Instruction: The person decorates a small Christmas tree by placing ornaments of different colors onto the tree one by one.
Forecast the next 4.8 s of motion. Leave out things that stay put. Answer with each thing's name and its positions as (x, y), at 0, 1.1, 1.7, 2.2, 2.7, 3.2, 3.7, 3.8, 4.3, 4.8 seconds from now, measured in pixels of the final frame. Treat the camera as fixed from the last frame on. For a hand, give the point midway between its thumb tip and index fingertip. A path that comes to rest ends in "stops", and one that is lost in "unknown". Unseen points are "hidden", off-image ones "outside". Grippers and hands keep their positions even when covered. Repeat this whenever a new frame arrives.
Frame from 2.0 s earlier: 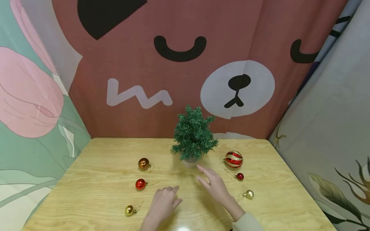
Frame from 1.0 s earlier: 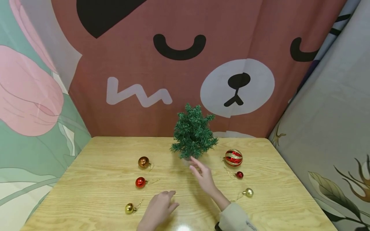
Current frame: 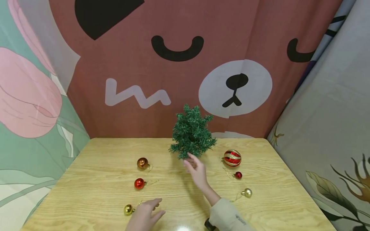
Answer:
small shiny gold ball ornament: (128, 210) (128, 210) (128, 210) (128, 210) (128, 208) (128, 208) (129, 208) (129, 207) (136, 196) (143, 187)
left hand: (166, 209) (133, 206) (125, 205) (127, 208) (130, 208) (129, 209) (129, 207) (129, 206) (136, 196) (143, 186)

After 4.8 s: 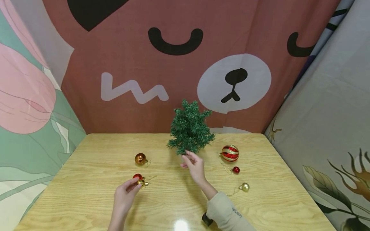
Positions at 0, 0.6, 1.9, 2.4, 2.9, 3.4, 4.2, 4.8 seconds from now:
small shiny gold ball ornament: (141, 184) (149, 175) (162, 167) (166, 166) (170, 164) (172, 161) stops
left hand: (141, 182) (148, 175) (162, 168) (166, 167) (169, 165) (171, 162) stops

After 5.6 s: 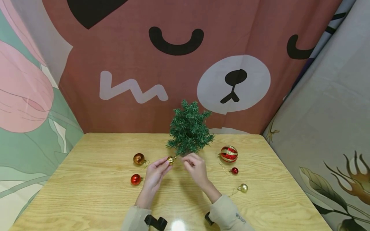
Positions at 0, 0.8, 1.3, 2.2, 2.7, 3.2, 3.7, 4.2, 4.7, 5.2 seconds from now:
small shiny gold ball ornament: (171, 160) (171, 157) (171, 153) (173, 154) (172, 157) (175, 162) (177, 164) (178, 164) stops
left hand: (170, 161) (171, 158) (171, 154) (172, 153) (172, 157) (175, 161) (178, 165) stops
right hand: (185, 161) (182, 154) stops

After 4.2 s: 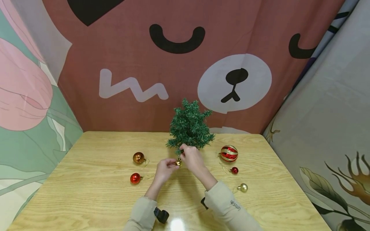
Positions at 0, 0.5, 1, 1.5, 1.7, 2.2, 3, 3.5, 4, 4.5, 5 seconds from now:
left hand: (179, 164) (180, 164) (180, 163) (180, 162) (179, 162) (176, 164) (168, 169) (160, 171) (150, 167) (140, 166) (133, 170)
right hand: (182, 152) (182, 152) (182, 151) (181, 147) (180, 144) (180, 141) (175, 139) (172, 141) stops

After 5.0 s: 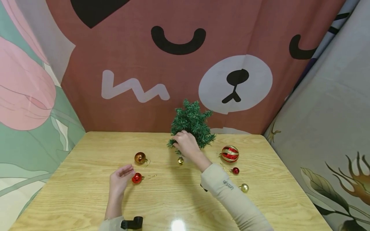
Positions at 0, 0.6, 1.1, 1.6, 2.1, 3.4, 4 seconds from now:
shiny bright red ball ornament: (137, 178) (137, 179) (138, 179) (138, 178) (141, 172) (151, 157) (155, 150)
left hand: (135, 169) (135, 175) (137, 177) (138, 176) (140, 171) (150, 155) (155, 150)

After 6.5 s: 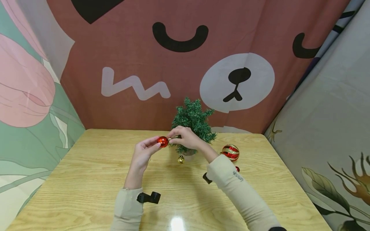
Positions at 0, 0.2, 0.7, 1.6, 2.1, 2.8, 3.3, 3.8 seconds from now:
shiny bright red ball ornament: (163, 142) (162, 142) (157, 143) (161, 144) (161, 145) (162, 146) (162, 150) (165, 152)
left hand: (161, 141) (160, 141) (156, 142) (160, 143) (161, 143) (162, 143) (162, 148) (165, 150)

